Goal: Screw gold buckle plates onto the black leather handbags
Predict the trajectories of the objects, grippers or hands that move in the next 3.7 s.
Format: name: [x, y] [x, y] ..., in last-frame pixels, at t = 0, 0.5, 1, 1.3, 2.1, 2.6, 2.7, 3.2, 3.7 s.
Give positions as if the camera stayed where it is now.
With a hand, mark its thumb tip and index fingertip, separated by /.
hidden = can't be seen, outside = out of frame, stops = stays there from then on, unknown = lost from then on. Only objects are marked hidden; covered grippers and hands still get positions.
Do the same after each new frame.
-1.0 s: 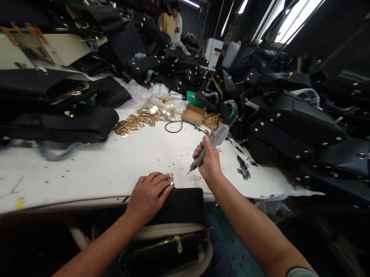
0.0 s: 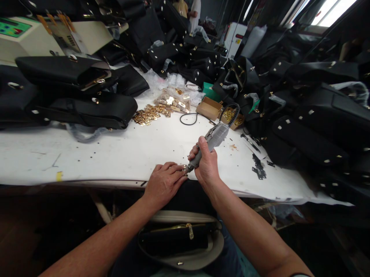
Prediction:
gray electric screwdriver: [208, 144] [209, 146] [210, 146] [209, 146] [209, 144] [198, 145] [192, 146] [190, 147] [195, 128]
left hand: [185, 178]/[187, 173] [185, 178]/[187, 172] [185, 178]/[187, 172] [185, 178]/[187, 172] [187, 178]/[187, 173] [186, 178]/[185, 174] [186, 178]/[184, 173] [185, 182]/[184, 177] [180, 190]/[179, 183]
right hand: [202, 138]/[199, 147] [203, 140]/[199, 149] [203, 139]/[200, 149] [201, 140]/[198, 151] [198, 140]/[196, 152] [179, 151]/[185, 160] [173, 154]/[180, 161] [174, 156]/[182, 163] [193, 138]/[196, 139]

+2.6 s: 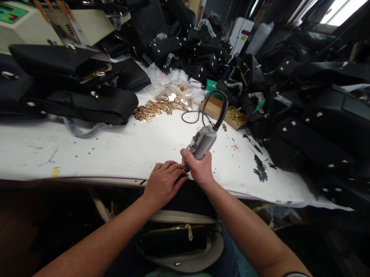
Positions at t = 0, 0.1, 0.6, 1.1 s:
gray electric screwdriver: [201, 145] [194, 146] [193, 147] [197, 127]
left hand: [186, 178]/[185, 174] [186, 178]/[184, 173] [186, 182]/[184, 176] [180, 190]/[179, 183]
right hand: [180, 150]/[186, 160] [174, 154]/[182, 161] [175, 156]/[183, 163] [195, 137]/[198, 138]

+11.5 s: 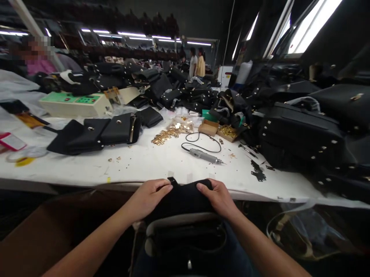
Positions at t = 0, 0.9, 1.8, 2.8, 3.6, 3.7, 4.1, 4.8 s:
black leather handbag: [185, 223] [182, 216] [182, 207] hidden [193, 228] [194, 230] [193, 226] [191, 227]
gold buckle plate: hidden hidden hidden [173, 132] [194, 174] [196, 177] [197, 185] [196, 187]
right hand: [198, 185]/[201, 193] [184, 180]/[186, 183] [207, 173]/[204, 175] [173, 134]/[172, 135] [197, 177]/[196, 176] [199, 179]/[199, 179] [200, 187]/[198, 186] [196, 191]/[196, 184]

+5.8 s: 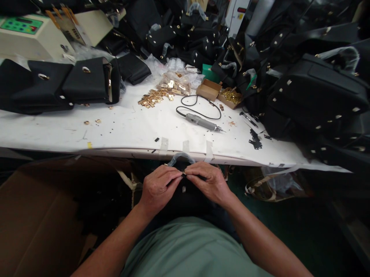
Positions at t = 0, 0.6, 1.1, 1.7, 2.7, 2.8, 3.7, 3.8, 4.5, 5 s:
black leather handbag: [184, 196] [184, 196] [183, 196] [181, 192] [180, 190] [178, 189] [179, 183] [179, 183] [179, 183] [180, 180]
gold buckle plate: [184, 174] [183, 173] [183, 169] [184, 158] [183, 151] [182, 148] [183, 142] stops
left hand: [180, 178]/[183, 176] [180, 176]/[183, 173] [181, 171]/[184, 170] [181, 160]/[183, 159] [181, 160]/[177, 162] [178, 159]/[177, 160] [179, 150]/[183, 149] stops
right hand: [188, 177]/[183, 176] [185, 178]/[182, 176] [186, 171]/[180, 169] [187, 160]/[183, 160] [186, 147]/[183, 148] [186, 146]/[183, 146] [187, 139]/[185, 137] [187, 139]/[185, 136] [186, 139]/[184, 140] [186, 140]/[185, 141]

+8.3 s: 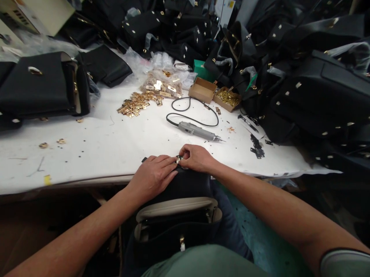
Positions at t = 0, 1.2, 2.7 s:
left hand: [175, 172]/[179, 165] [179, 165]/[174, 168] [176, 166]/[175, 168]

